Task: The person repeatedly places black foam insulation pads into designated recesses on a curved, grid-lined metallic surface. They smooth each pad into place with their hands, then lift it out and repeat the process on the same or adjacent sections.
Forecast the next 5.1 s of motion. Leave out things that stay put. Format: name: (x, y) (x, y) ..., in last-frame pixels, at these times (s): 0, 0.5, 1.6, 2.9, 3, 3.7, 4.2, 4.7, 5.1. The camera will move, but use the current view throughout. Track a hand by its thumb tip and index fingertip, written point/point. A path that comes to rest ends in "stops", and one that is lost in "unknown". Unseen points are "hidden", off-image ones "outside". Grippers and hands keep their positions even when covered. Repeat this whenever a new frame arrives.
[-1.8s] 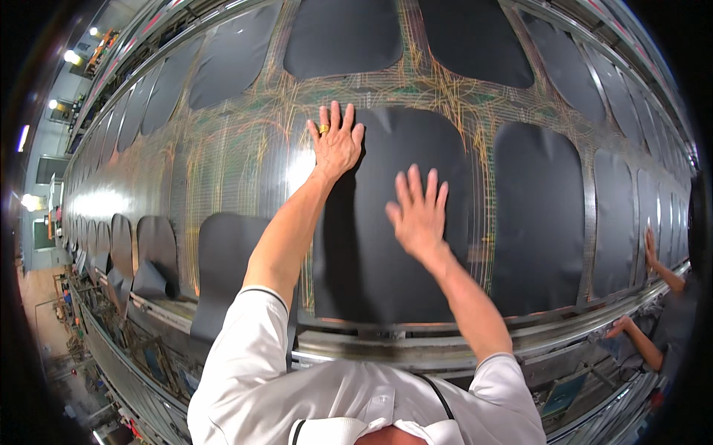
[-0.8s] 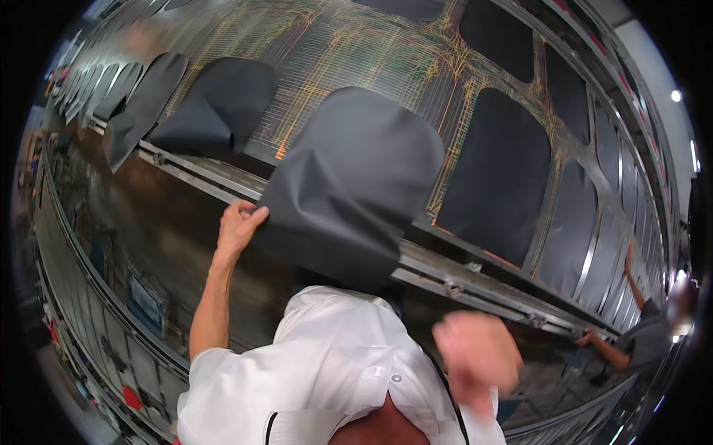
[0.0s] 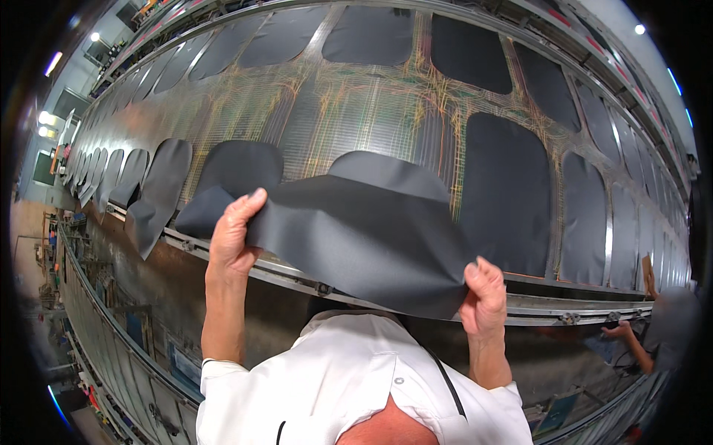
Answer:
black foam pad: (362, 234) (355, 41) (383, 162) (380, 169) stops
left hand: (259, 189)/(268, 195) outside (309, 202)/(299, 211) (307, 220)/(299, 227) (308, 221)/(299, 229) (307, 224)/(300, 233) (305, 224)/(297, 232) stops
right hand: (467, 268)/(474, 288) (557, 2)/outside (429, 226)/(428, 232) (428, 245)/(429, 252) (428, 246)/(429, 253) (430, 248)/(432, 256) (428, 247)/(428, 255) stops

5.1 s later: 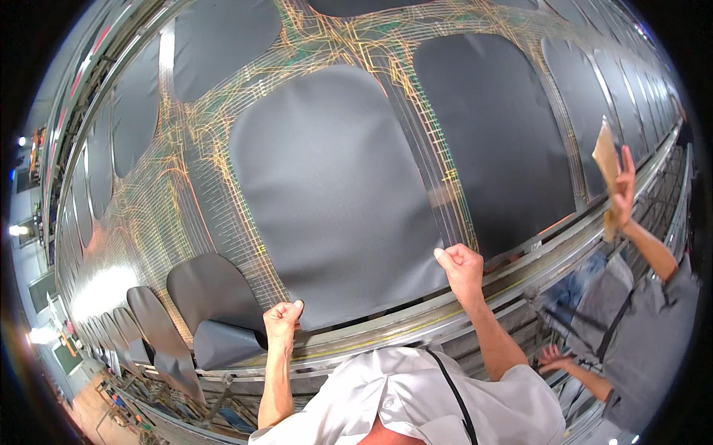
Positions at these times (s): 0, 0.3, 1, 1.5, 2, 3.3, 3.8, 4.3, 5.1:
black foam pad: (215, 309) (215, 309) (215, 309) (215, 309) (215, 314) (166, 362) (65, 215) (179, 255) (192, 263)
left hand: (300, 301)/(297, 312) (366, 311)/(354, 282) (284, 150)/(271, 124) (256, 329)/(247, 318) (192, 351)/(208, 346) (122, 349)/(126, 353) (36, 288)/(36, 279) (168, 297)/(171, 302) (185, 312)/(182, 324)
right hand: (437, 252)/(442, 258) (366, 278)/(349, 252) (323, 280)/(300, 256) (339, 340)/(335, 334) (266, 315)/(268, 329) (197, 395)/(205, 384) (27, 214)/(38, 198) (231, 279)/(232, 281) (256, 297)/(262, 301)

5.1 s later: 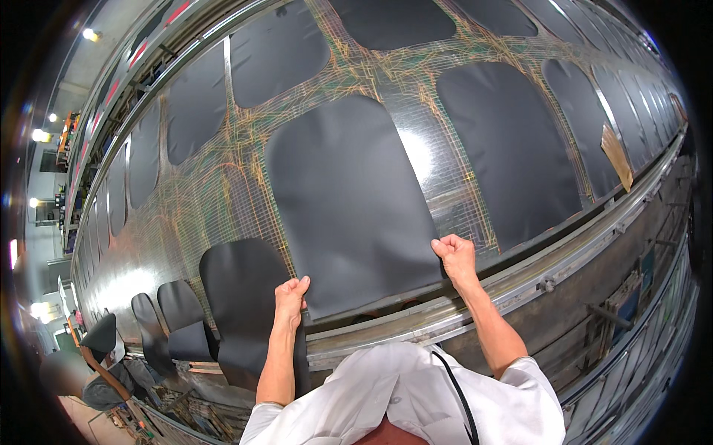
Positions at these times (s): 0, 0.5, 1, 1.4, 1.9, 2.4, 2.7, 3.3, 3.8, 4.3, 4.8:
left hand: (308, 276)/(301, 291) (310, 284)/(309, 293) (313, 288)/(313, 295) (313, 291)/(316, 298) (312, 289)/(312, 299) (307, 289)/(307, 297) (307, 290)/(306, 297) (310, 290)/(309, 296) (395, 289)/(387, 253) (289, 147)/(272, 134) (292, 318)/(282, 302)
right hand: (434, 242)/(437, 247) (439, 251)/(443, 256) (442, 252)/(447, 256) (442, 254)/(449, 258) (443, 254)/(447, 260) (439, 253)/(444, 260) (438, 252)/(442, 259) (441, 252)/(444, 259) (368, 241)/(351, 222) (323, 175)/(315, 153) (353, 333)/(346, 323)

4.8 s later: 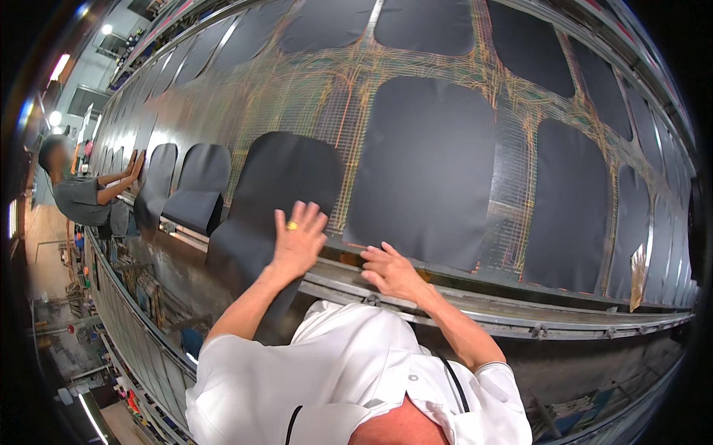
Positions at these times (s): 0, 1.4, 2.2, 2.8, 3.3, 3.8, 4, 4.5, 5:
black foam pad: (273, 206) (249, 95) (304, 145) (304, 150) (303, 152) (307, 154) (309, 155) stops
left hand: (317, 234)/(318, 214) (150, 81)/(159, 79) (244, 188)/(243, 195) (240, 198)/(238, 202) (239, 200)/(235, 204) (240, 203)/(236, 208) (240, 205)/(237, 210) (240, 209)/(237, 213) (240, 211)/(236, 216)
right hand: (366, 278)/(364, 266) (272, 17)/(275, 29) (334, 198)/(335, 204) (329, 212)/(330, 221) (329, 216)/(328, 225) (331, 221)/(331, 230) (333, 223)/(332, 233) (336, 229)/(335, 238) (336, 231)/(335, 240)

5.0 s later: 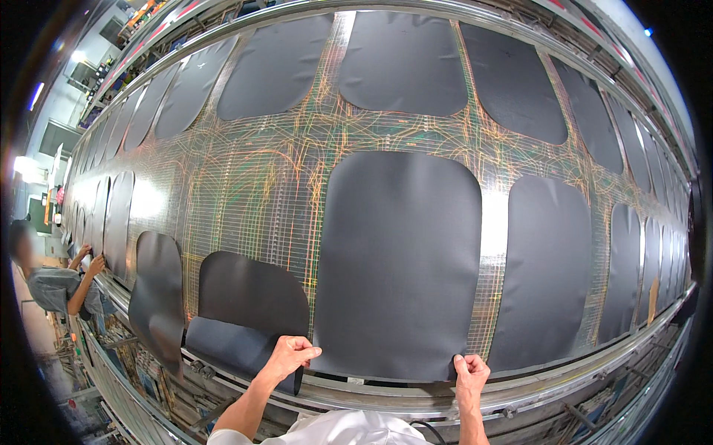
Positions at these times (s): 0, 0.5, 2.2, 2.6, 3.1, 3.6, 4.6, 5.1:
black foam pad: (247, 315) (247, 315) (247, 315) (247, 315) (247, 315) (250, 311) (239, 332) (239, 341)
left hand: (320, 350)/(314, 355) (319, 350)/(313, 356) (301, 343)/(294, 339) (406, 374)/(430, 350) (345, 175)/(341, 148) (201, 341)/(190, 331) (168, 353)/(181, 359) (185, 356)/(188, 366)
right hand: (458, 356)/(460, 366) (458, 357)/(459, 365) (467, 353)/(478, 350) (405, 285)/(395, 261) (332, 347)/(324, 316) (292, 397)/(312, 387) (309, 383)/(310, 396) (276, 409)/(280, 413)

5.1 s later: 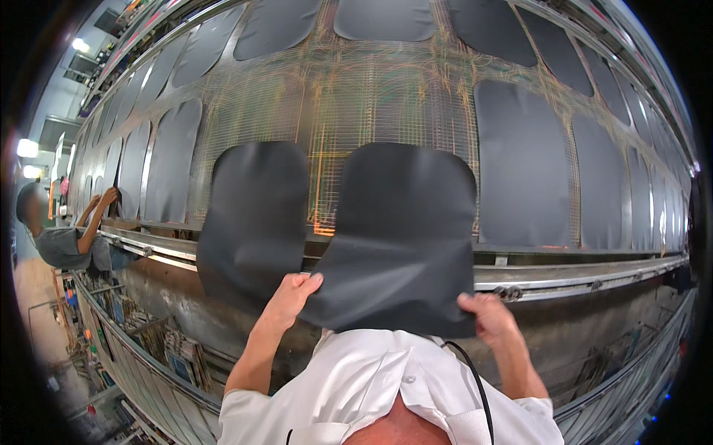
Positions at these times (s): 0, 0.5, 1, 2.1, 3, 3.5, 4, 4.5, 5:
black foam pad: (396, 239) (345, 230) (403, 0) (397, 138) (386, 145) (387, 153) (389, 158) stops
left hand: (319, 276)/(321, 290) (212, 164)/(222, 167) (256, 17)/(272, 17) (315, 194)/(310, 203) (316, 210)/(312, 219) (319, 214)/(315, 224) (320, 218)/(315, 227) stops
right hand: (461, 295)/(460, 302) (557, 219)/(546, 215) (523, 20)/(515, 24) (444, 208)/(445, 215) (447, 220)/(449, 231) (451, 227)/(455, 236) (453, 230)/(458, 239) stops

